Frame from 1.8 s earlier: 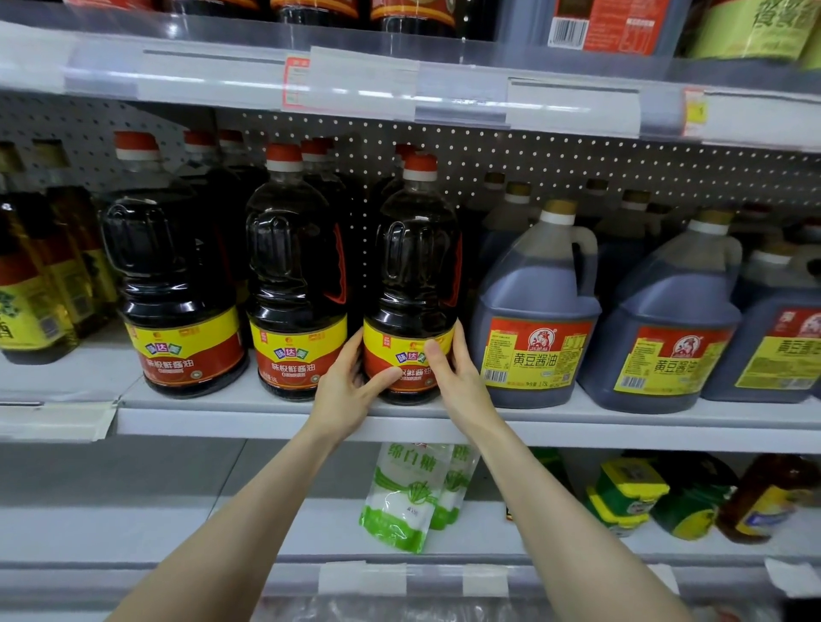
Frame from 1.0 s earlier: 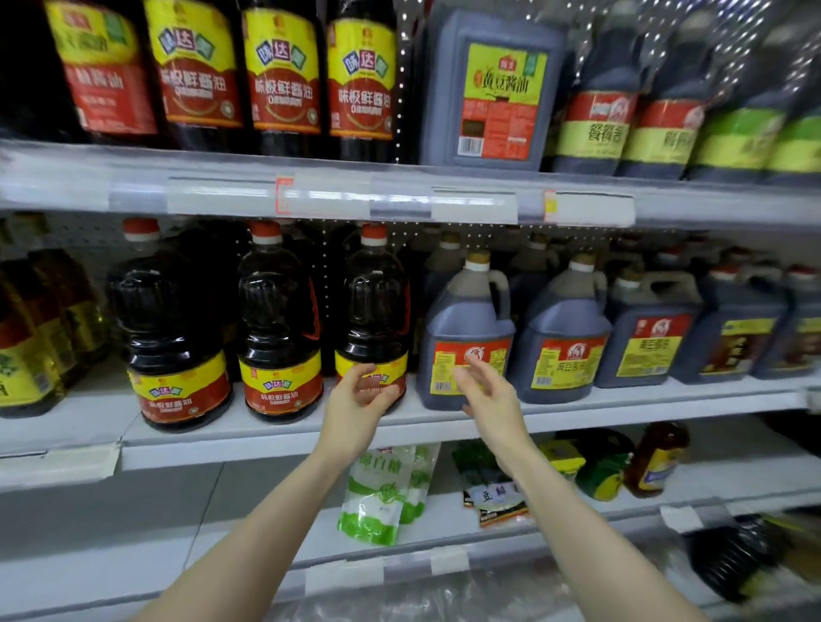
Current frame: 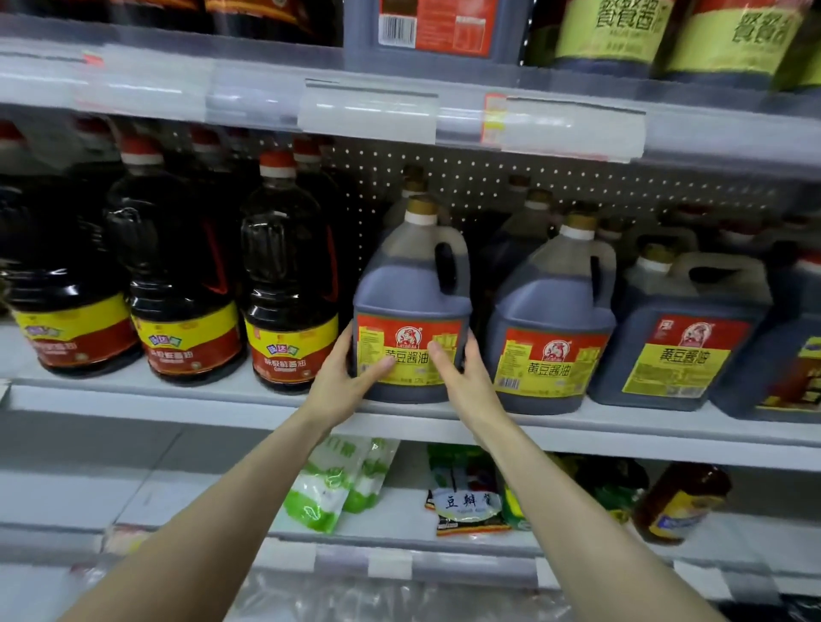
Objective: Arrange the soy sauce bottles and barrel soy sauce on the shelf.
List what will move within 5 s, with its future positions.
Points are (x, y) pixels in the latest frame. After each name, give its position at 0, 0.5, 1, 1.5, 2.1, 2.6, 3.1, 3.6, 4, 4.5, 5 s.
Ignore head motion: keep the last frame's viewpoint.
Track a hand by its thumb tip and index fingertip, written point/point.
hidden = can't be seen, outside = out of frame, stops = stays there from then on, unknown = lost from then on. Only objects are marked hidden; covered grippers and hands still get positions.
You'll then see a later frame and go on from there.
left hand: (396, 358)/(374, 320) (389, 353)/(377, 319) (387, 354)/(373, 316) (386, 352)/(371, 316) (385, 352)/(372, 317) (387, 353)/(372, 317) (386, 353)/(371, 316) (386, 353)/(371, 319) (387, 353)/(371, 317) (386, 353)/(373, 316) (376, 363)/(364, 336)

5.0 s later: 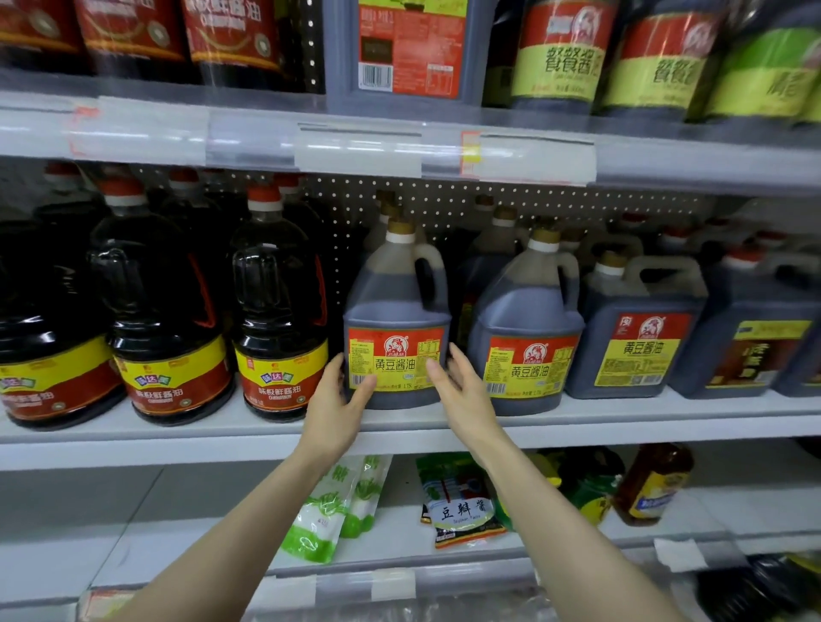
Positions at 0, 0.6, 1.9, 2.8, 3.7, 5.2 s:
rounded soy sauce jug with gold cap: (529, 328) (529, 328) (528, 320) (522, 315) (519, 314) (513, 315)
left hand: (375, 377)/(359, 352) (466, 359)/(443, 334) (522, 366)/(486, 332) (517, 361)/(487, 335) (504, 358)/(481, 334) (547, 367)/(509, 342)
right hand: (426, 359)/(443, 337) (561, 351)/(570, 336) (555, 348)/(556, 325) (546, 344)/(546, 328) (550, 343)/(542, 327) (615, 356)/(615, 336)

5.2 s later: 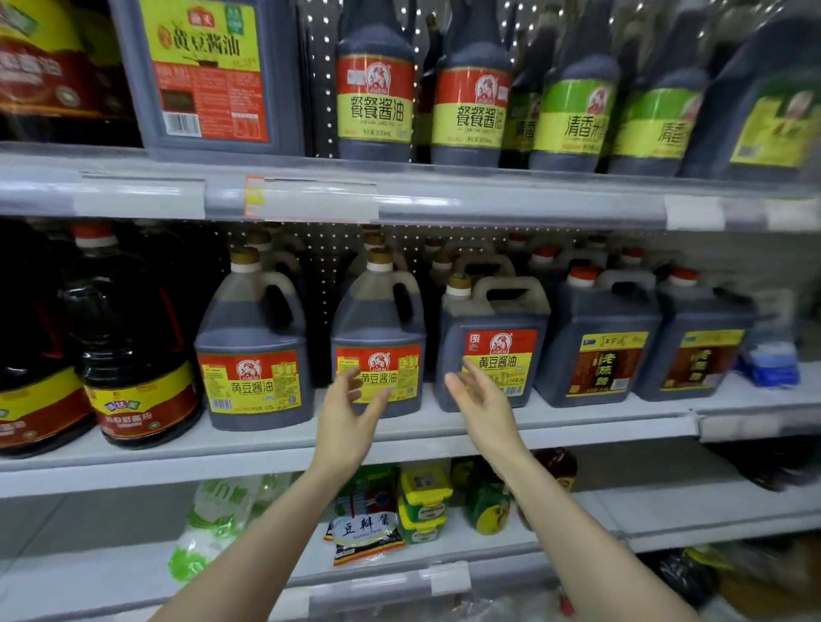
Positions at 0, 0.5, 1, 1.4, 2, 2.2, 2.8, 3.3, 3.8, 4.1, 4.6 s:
left hand: (385, 386)/(361, 363) (471, 382)/(437, 357) (506, 372)/(443, 350) (499, 374)/(447, 349) (478, 374)/(446, 348) (478, 374)/(445, 349) (480, 373)/(444, 347) (477, 373)/(443, 347) (478, 373)/(444, 349) (478, 375)/(443, 351) (489, 375)/(461, 357)
right hand: (446, 374)/(461, 353) (533, 376)/(541, 358) (519, 364)/(532, 339) (516, 364)/(525, 341) (511, 363)/(522, 339) (510, 362)/(521, 340) (510, 361)/(519, 341) (513, 361)/(520, 342) (512, 361)/(521, 341) (511, 361)/(520, 343) (551, 366)/(557, 344)

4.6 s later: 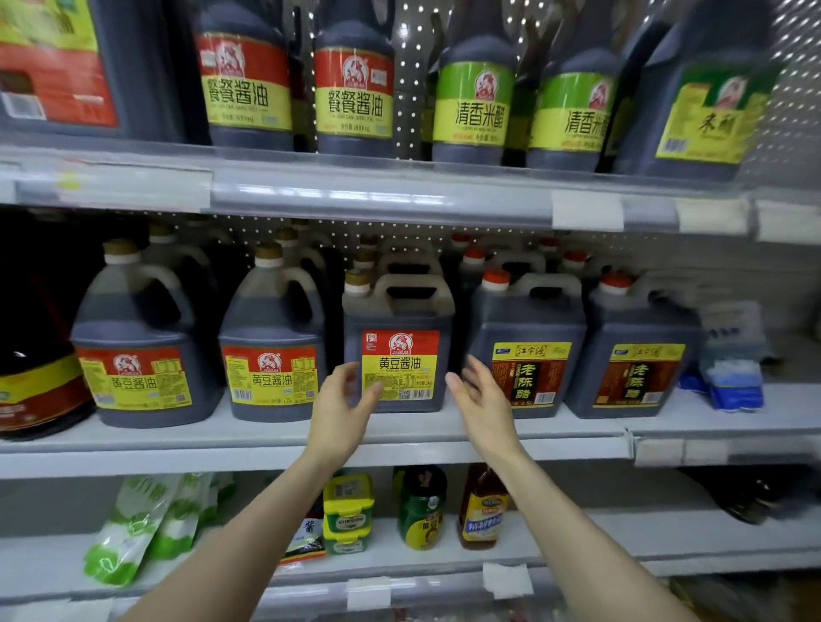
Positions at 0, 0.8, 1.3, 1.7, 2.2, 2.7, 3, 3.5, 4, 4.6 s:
left hand: (379, 382)/(359, 361) (515, 384)/(471, 356) (520, 379)/(487, 350) (506, 374)/(480, 349) (503, 372)/(482, 353) (501, 370)/(478, 351) (502, 371)/(476, 352) (501, 369)/(482, 353) (500, 370)/(478, 352) (501, 370)/(476, 351)
right hand: (448, 375)/(467, 352) (575, 377)/(588, 357) (554, 365)/(562, 349) (545, 364)/(556, 349) stops

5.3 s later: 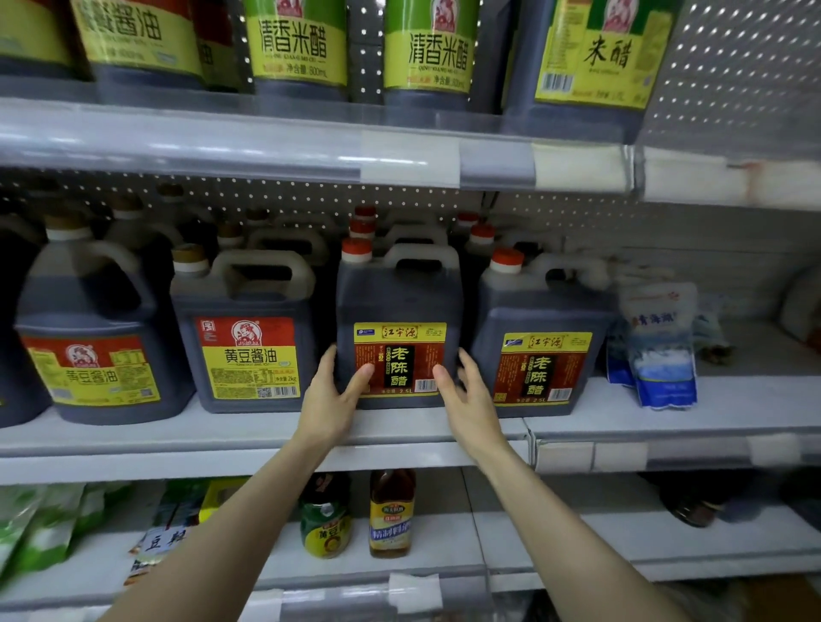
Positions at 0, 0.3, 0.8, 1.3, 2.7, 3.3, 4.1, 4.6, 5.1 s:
left hand: (375, 359)/(346, 341) (393, 377)/(364, 349) (506, 378)/(462, 343) (533, 368)/(495, 339) (513, 359)/(492, 340) stops
right hand: (434, 364)/(457, 343) (482, 369)/(495, 346) (582, 369)/(598, 345) (569, 361)/(574, 336) (558, 352)/(558, 337) (560, 352)/(557, 339) (562, 352)/(557, 340) (568, 353)/(560, 337) (560, 353)/(558, 336)

